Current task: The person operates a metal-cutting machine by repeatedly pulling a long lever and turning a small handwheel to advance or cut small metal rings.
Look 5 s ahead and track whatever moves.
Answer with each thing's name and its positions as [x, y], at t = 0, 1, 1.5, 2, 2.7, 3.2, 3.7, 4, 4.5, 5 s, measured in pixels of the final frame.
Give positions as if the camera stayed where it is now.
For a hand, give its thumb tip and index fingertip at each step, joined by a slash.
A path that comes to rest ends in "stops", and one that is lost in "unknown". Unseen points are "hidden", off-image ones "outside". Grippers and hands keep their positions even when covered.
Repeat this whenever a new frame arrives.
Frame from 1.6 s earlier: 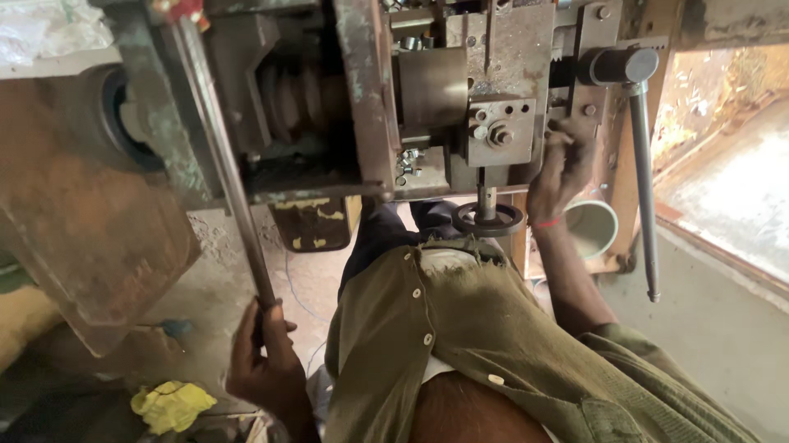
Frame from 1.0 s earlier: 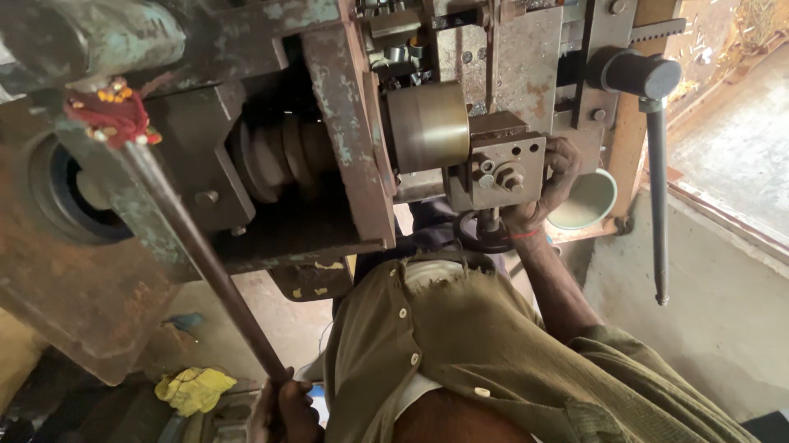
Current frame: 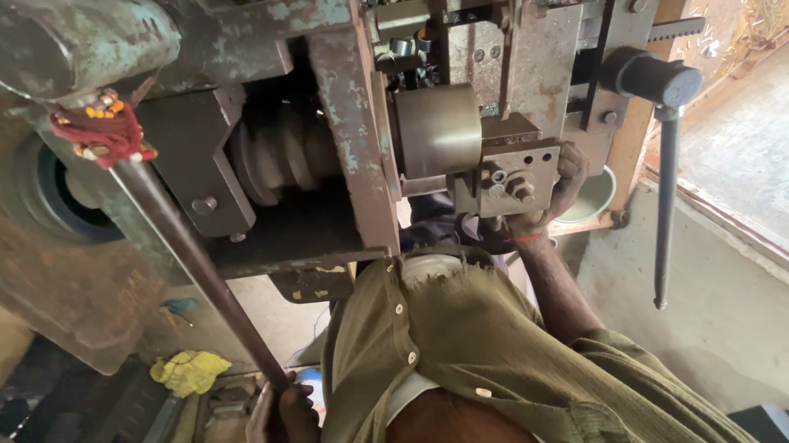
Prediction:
long steel lever with red cloth tie: [200, 271] [187, 269] [186, 267] [226, 268] [190, 277] [220, 241] [212, 255] [190, 278] hidden hidden
left hand: [268, 389]/[288, 378] [259, 392]/[242, 382] [245, 394]/[234, 382] [252, 394]/[241, 371] [245, 374]/[224, 367] [263, 346]/[231, 334] [250, 365]/[240, 356] [265, 395]/[255, 384] [330, 349]/[297, 335] [554, 355]/[558, 318]
right hand: [531, 182]/[549, 157] [647, 64]/[557, 76] [640, 12]/[539, 32] outside/[617, 36] [649, 159]/[671, 160] [645, 242]/[645, 231] [656, 233]/[653, 224] [642, 233]/[654, 225] [563, 276]/[576, 252] [531, 290]/[534, 265]

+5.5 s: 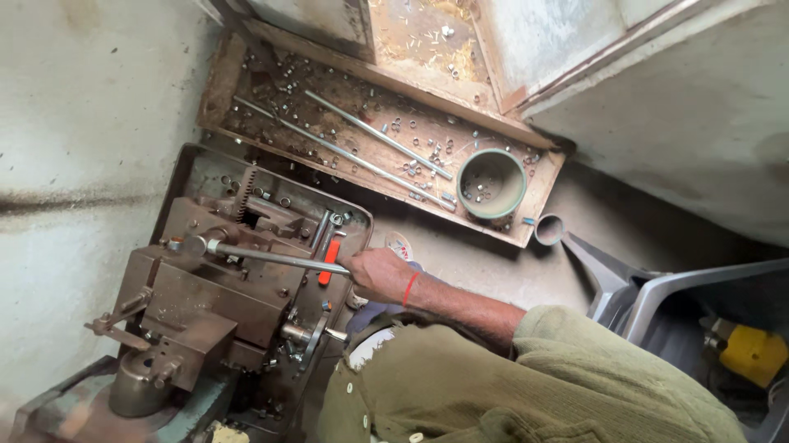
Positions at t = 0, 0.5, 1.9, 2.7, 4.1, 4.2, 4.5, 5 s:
long steel lever with red cloth tie: hidden hidden [65, 430] outside outside outside outside outside
left hand: [218, 311]/[191, 263] [456, 334]/[499, 269] [250, 416]/[247, 414] outside outside outside outside outside
right hand: [360, 280]/[349, 264] [350, 269]/[343, 246] [278, 277]/[264, 258] [132, 252]/[132, 218] [244, 322]/[230, 314] [233, 326]/[209, 319] [213, 330]/[186, 330] [230, 312]/[216, 306]

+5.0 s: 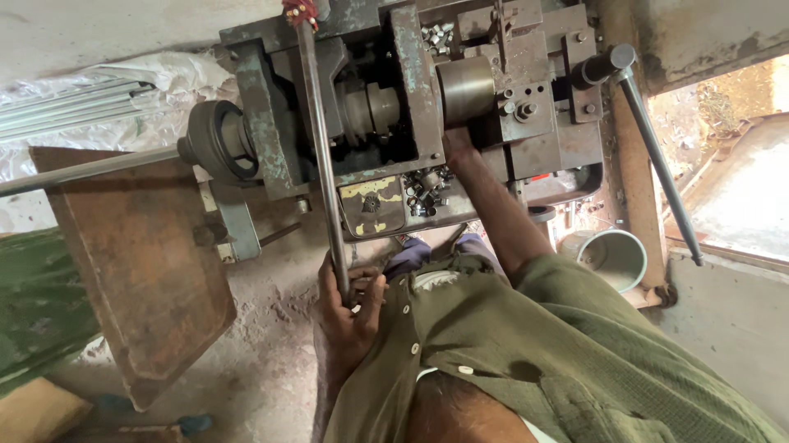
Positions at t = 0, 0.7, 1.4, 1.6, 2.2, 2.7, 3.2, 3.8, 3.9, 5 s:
long steel lever with red cloth tie: [323, 160] [338, 166] [335, 172] [337, 170] [343, 164] [287, 166] [277, 180] [264, 193] [263, 194] [259, 200]
left hand: [377, 279]/[343, 247] [381, 313]/[417, 264] [380, 298]/[384, 272] [353, 286]/[364, 285] [330, 322]/[328, 304] [229, 337]/[231, 326] [217, 352]/[198, 328] [171, 361]/[203, 352] [168, 358]/[201, 351] [172, 361]/[188, 348]
right hand: [440, 148]/[432, 131] [517, 298]/[516, 291] [494, 237]/[492, 234] [493, 236]/[493, 232] [511, 243]/[513, 237] [505, 242]/[510, 234] [493, 230]/[502, 230] [489, 237]/[494, 239] [486, 242]/[490, 243] [515, 255]/[514, 270]

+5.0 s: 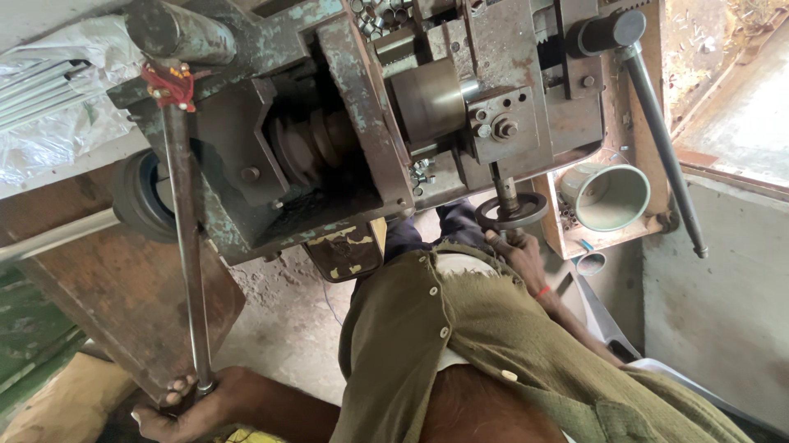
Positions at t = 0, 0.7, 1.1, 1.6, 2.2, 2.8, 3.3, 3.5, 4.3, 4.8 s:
long steel lever with red cloth tie: [189, 246] [187, 245] [188, 242] [186, 245] [186, 245] [184, 240] [201, 236] [204, 235] [187, 243] [183, 242]
left hand: [142, 422]/[158, 401] [144, 431]/[143, 403] [163, 385]/[131, 404] [138, 427]/[148, 406] [152, 417]/[130, 407] [168, 387]/[138, 406] [180, 399]/[175, 394] [168, 406]/[180, 392] [128, 418]/[148, 398] [129, 415]/[155, 402]
right hand: [494, 234]/[494, 244] [562, 209]/[521, 231] [571, 201]/[535, 225] [572, 197]/[537, 225] [493, 230]/[498, 242] [493, 214]/[488, 212] [497, 215]/[494, 209] [490, 219]/[490, 213] [482, 229]/[480, 223] [559, 202]/[529, 232]

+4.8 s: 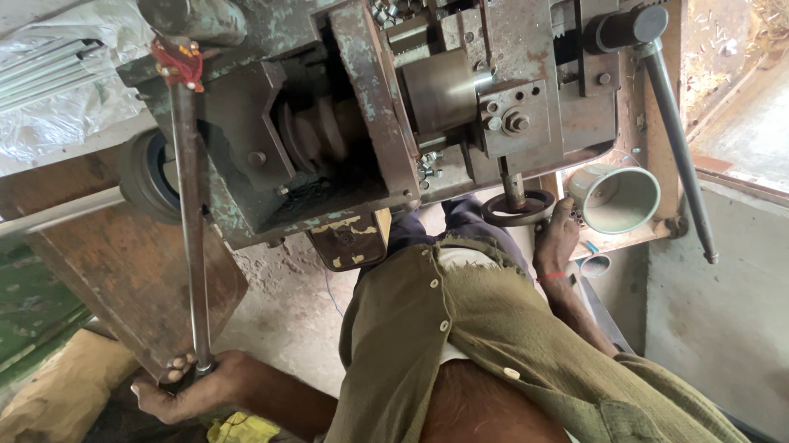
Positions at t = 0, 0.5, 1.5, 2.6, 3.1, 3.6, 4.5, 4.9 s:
long steel lever with red cloth tie: [192, 228] [194, 226] [193, 222] [190, 226] [190, 224] [188, 210] [193, 219] [193, 220]
left hand: [135, 397]/[161, 385] [140, 397]/[153, 381] [170, 371]/[141, 381] [151, 395]/[124, 388] [141, 403]/[141, 376] [168, 356]/[138, 375] [153, 376]/[130, 386] [166, 364]/[137, 379]
right hand: [572, 203]/[539, 232] [580, 196]/[546, 223] [487, 222]/[488, 224] [562, 199]/[528, 215] [572, 194]/[541, 223] [494, 204]/[492, 199] [536, 221]/[523, 217] [535, 209]/[521, 219]

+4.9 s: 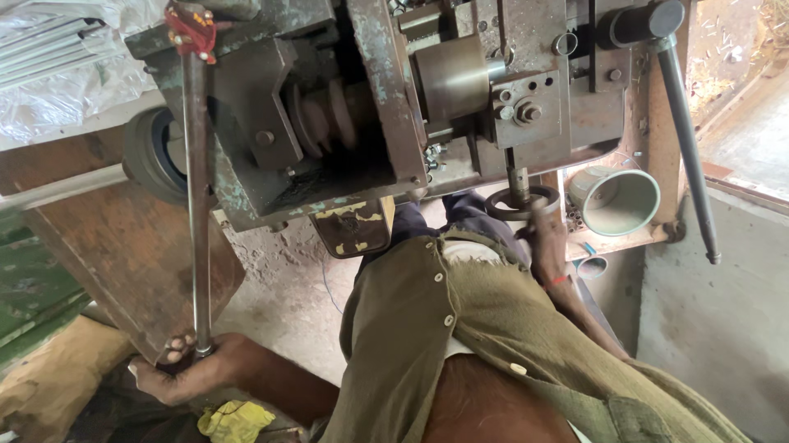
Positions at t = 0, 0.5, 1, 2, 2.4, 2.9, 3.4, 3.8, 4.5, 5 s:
left hand: [167, 347]/[137, 361] [135, 379]/[148, 360] [145, 373]/[125, 367] [171, 332]/[139, 369] [131, 374]/[150, 358] [162, 368]/[139, 372] [163, 362]/[140, 361] [152, 376]/[153, 365] [148, 388]/[137, 369] [139, 384]/[150, 362]
right hand: [541, 205]/[526, 216] [582, 193]/[547, 222] [551, 201]/[532, 211] [489, 223]/[481, 208] [497, 224]/[491, 218] [578, 193]/[543, 216] [488, 213]/[489, 212] [504, 232]/[496, 234] [528, 206]/[526, 197] [582, 191]/[544, 197]

